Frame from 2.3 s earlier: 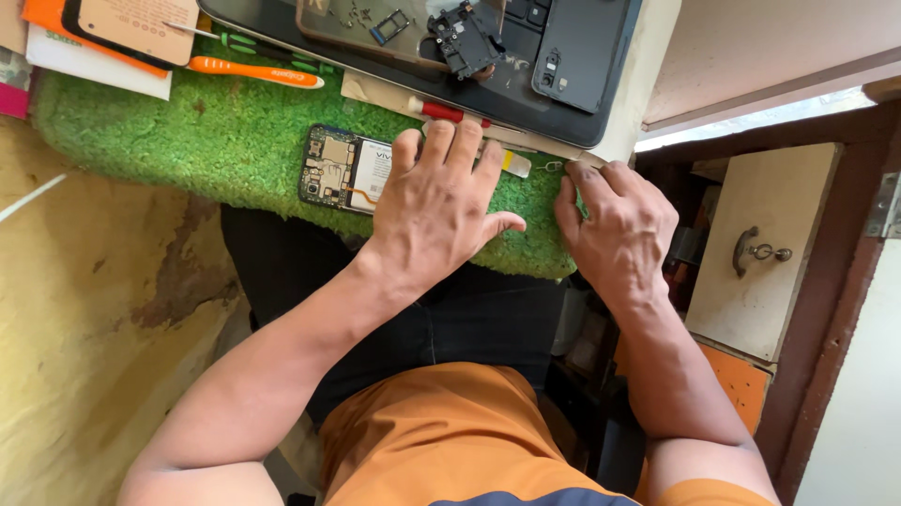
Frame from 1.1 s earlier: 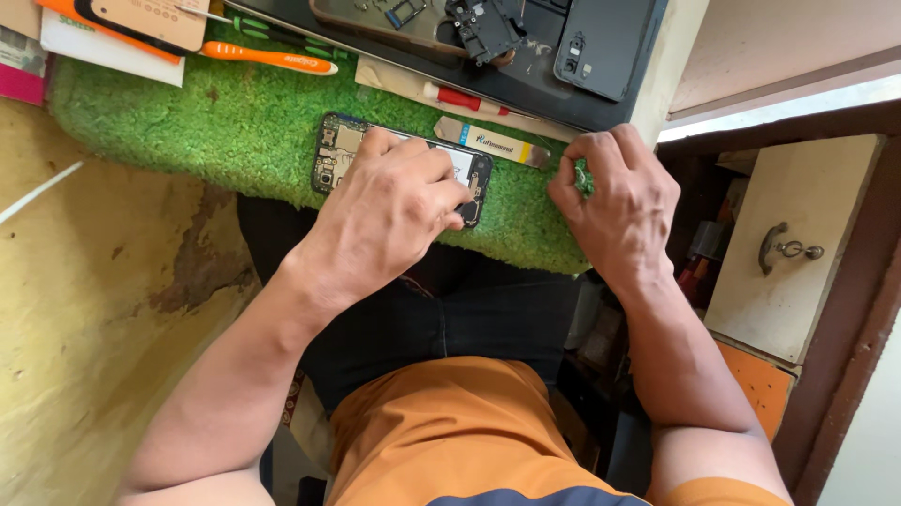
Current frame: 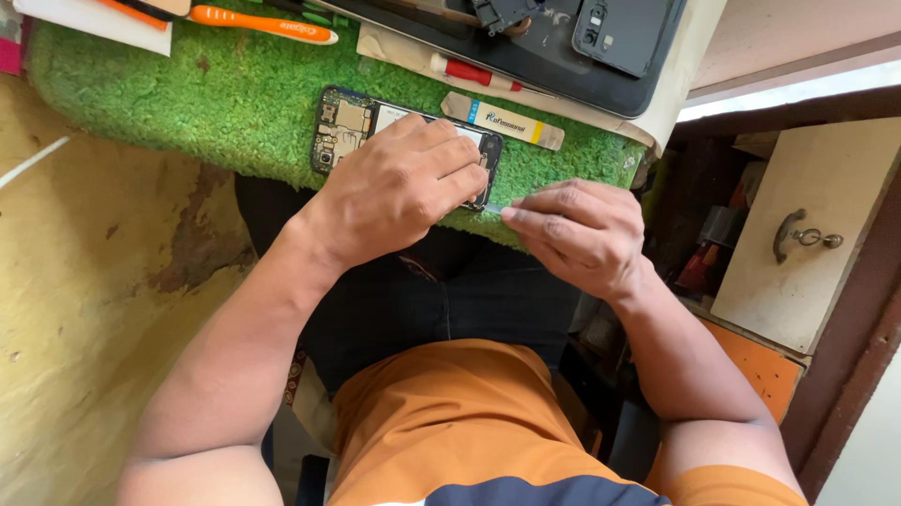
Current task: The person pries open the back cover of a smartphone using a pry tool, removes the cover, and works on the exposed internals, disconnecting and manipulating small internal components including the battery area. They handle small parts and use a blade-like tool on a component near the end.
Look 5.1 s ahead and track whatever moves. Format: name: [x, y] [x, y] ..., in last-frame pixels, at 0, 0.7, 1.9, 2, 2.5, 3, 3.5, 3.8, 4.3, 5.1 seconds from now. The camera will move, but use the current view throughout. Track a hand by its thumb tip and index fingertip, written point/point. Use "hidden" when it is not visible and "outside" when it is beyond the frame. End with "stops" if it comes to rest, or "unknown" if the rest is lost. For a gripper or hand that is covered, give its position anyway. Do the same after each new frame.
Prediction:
small metal pry tool: [494, 209] [527, 152] [510, 137] [510, 142] [494, 138] hidden hidden hidden hidden hidden
left hand: [463, 189]/[478, 174] [457, 188]/[473, 179] [466, 197]/[469, 184] [478, 235]/[471, 184] [458, 240]/[465, 120] [439, 222]/[473, 131] [445, 223]/[478, 116] [446, 225]/[475, 121] [450, 227]/[465, 139] [470, 231]/[464, 192]
right hand: [512, 217]/[510, 211] [535, 163]/[545, 154] [532, 127]/[511, 126] [532, 131]/[512, 132] [529, 136]/[502, 132] [520, 156]/[488, 147] [513, 175]/[491, 170] [516, 172]/[489, 169] [497, 165]/[484, 164] [523, 153]/[491, 146]

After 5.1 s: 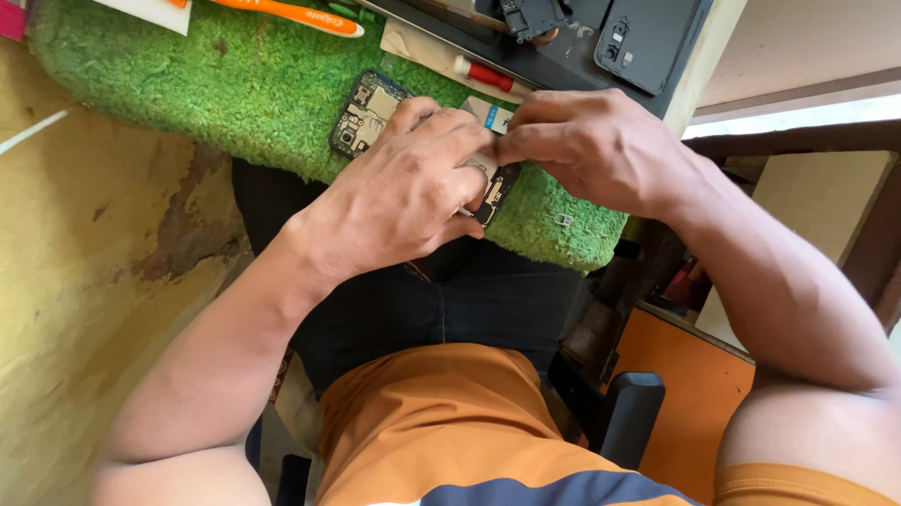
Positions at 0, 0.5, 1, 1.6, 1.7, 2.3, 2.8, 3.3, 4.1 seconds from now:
small metal pry tool: hidden hidden [502, 163] [527, 138] [538, 136] [540, 176] [527, 179] stops
left hand: [473, 235]/[470, 195] [452, 221]/[483, 164] [467, 240]/[490, 155] [471, 233]/[495, 153] [473, 242]/[497, 154] [485, 251]/[521, 158] [491, 237]/[516, 136] [489, 239]/[519, 139] [489, 236]/[528, 163]
right hand: [529, 160]/[498, 152] [512, 150]/[500, 149] [518, 155]/[510, 151] [546, 129]/[536, 124] [559, 126]/[545, 123] [555, 184]/[553, 164] [538, 191]/[545, 171] [523, 196]/[537, 187] [527, 194]/[540, 190]

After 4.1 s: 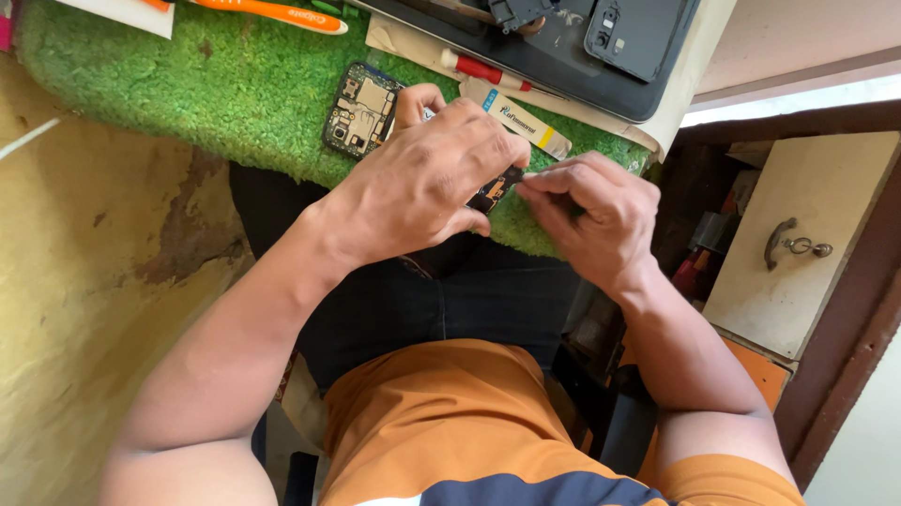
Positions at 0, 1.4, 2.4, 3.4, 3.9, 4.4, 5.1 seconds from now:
small metal pry tool: [522, 177] hidden hidden [549, 139] [521, 154] stops
black phone speaker module: [496, 187] [502, 195] [578, 81] stops
left hand: [487, 231]/[523, 156] [485, 211]/[474, 197] [461, 200]/[460, 143] [461, 219]/[483, 134] [462, 222]/[489, 148] stops
right hand: [525, 187]/[537, 183] [523, 208]/[534, 168] [602, 103]/[621, 89] [561, 148]/[565, 134] [532, 168]/[534, 144] stops

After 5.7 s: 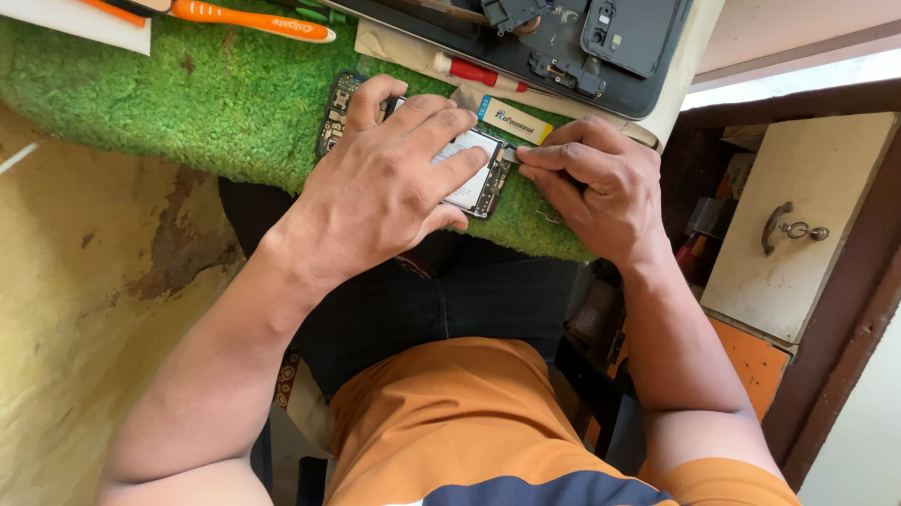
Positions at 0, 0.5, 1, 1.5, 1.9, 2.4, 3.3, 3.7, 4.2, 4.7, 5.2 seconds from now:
opened smartphone: [415, 145] [415, 146] [414, 146] [419, 146] [433, 151] [429, 164] stops
small metal pry tool: [514, 155] [514, 154] [513, 154] [512, 154] [530, 126] [535, 128] [616, 98] [617, 97] [613, 98] stops
left hand: [462, 225]/[485, 151] [461, 222]/[487, 149] [460, 221]/[484, 151] [457, 225]/[480, 151] [444, 163]/[459, 146] [461, 121]/[428, 110] [506, 117]/[471, 108] [506, 119]/[460, 112] [510, 123]/[474, 114] [510, 125]/[474, 117] [528, 132]/[490, 130]
right hand: [525, 168]/[526, 150] [524, 168]/[526, 150] [524, 167]/[527, 151] [528, 163]/[532, 146] [540, 139]/[551, 124] [544, 139]/[552, 124] [618, 113]/[628, 106] stops

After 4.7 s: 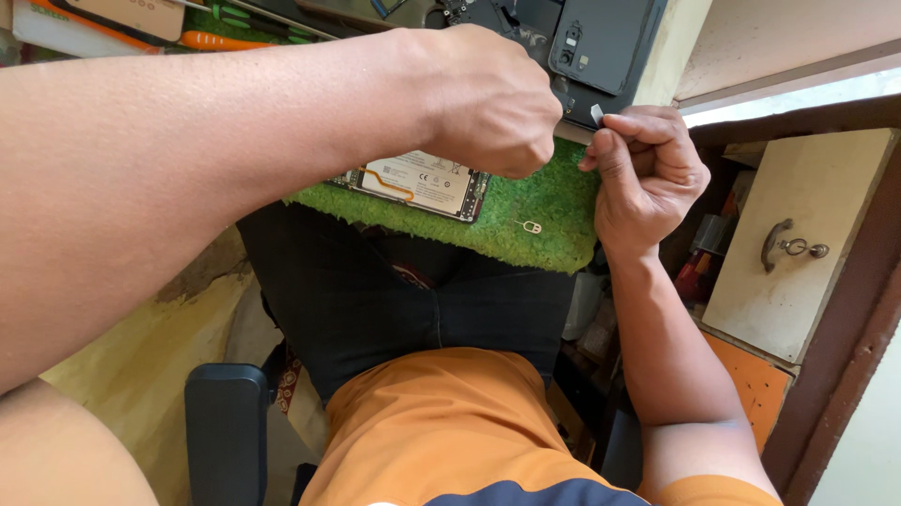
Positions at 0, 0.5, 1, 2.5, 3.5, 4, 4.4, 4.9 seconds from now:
opened smartphone: [401, 176] [401, 176] [401, 176] [406, 161] [400, 158] stops
small metal pry tool: [598, 115] [596, 117] [593, 117] [576, 125] [494, 184] [494, 188] [488, 186] [490, 180]
left hand: [499, 141]/[464, 134] [517, 149]/[481, 146] [534, 153]/[504, 149] [446, 222]/[471, 157] [455, 228]/[472, 160] stops
right hand: [604, 131]/[612, 125] [603, 132]/[612, 127] [600, 132]/[609, 127] [582, 138]/[591, 132] [505, 200]/[505, 185] [503, 202]/[502, 186] [501, 200]/[505, 186] [495, 192]/[496, 169]

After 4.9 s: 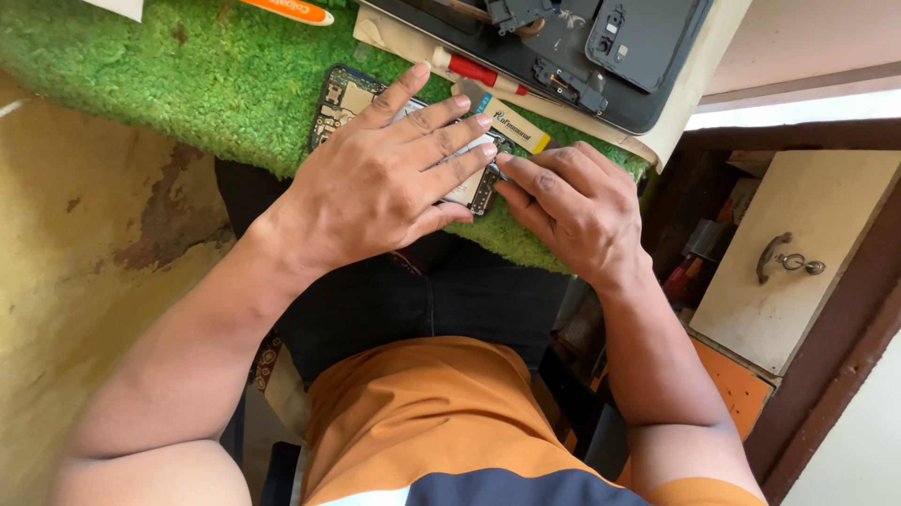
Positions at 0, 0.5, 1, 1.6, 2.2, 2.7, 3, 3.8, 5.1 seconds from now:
opened smartphone: [410, 141] [416, 140] [418, 139] [416, 148] [406, 168] stops
small metal pry tool: [498, 169] [510, 152] [516, 166] [523, 184] [500, 179] [497, 184] [498, 181] [499, 183] [518, 169]
left hand: [463, 217]/[484, 149] [469, 215]/[495, 148] [470, 216]/[495, 149] [476, 216]/[490, 142] [480, 211]/[474, 132] [478, 211]/[473, 130] [479, 212]/[473, 129] [479, 214]/[474, 129] [477, 214]/[480, 134]
right hand: [502, 181]/[507, 158] [518, 160]/[524, 150] [543, 125]/[552, 111] [543, 180]/[549, 174] [518, 196]/[515, 174] [508, 213]/[499, 195] [503, 208]/[508, 187] [504, 201]/[514, 182] [528, 183]/[532, 165]

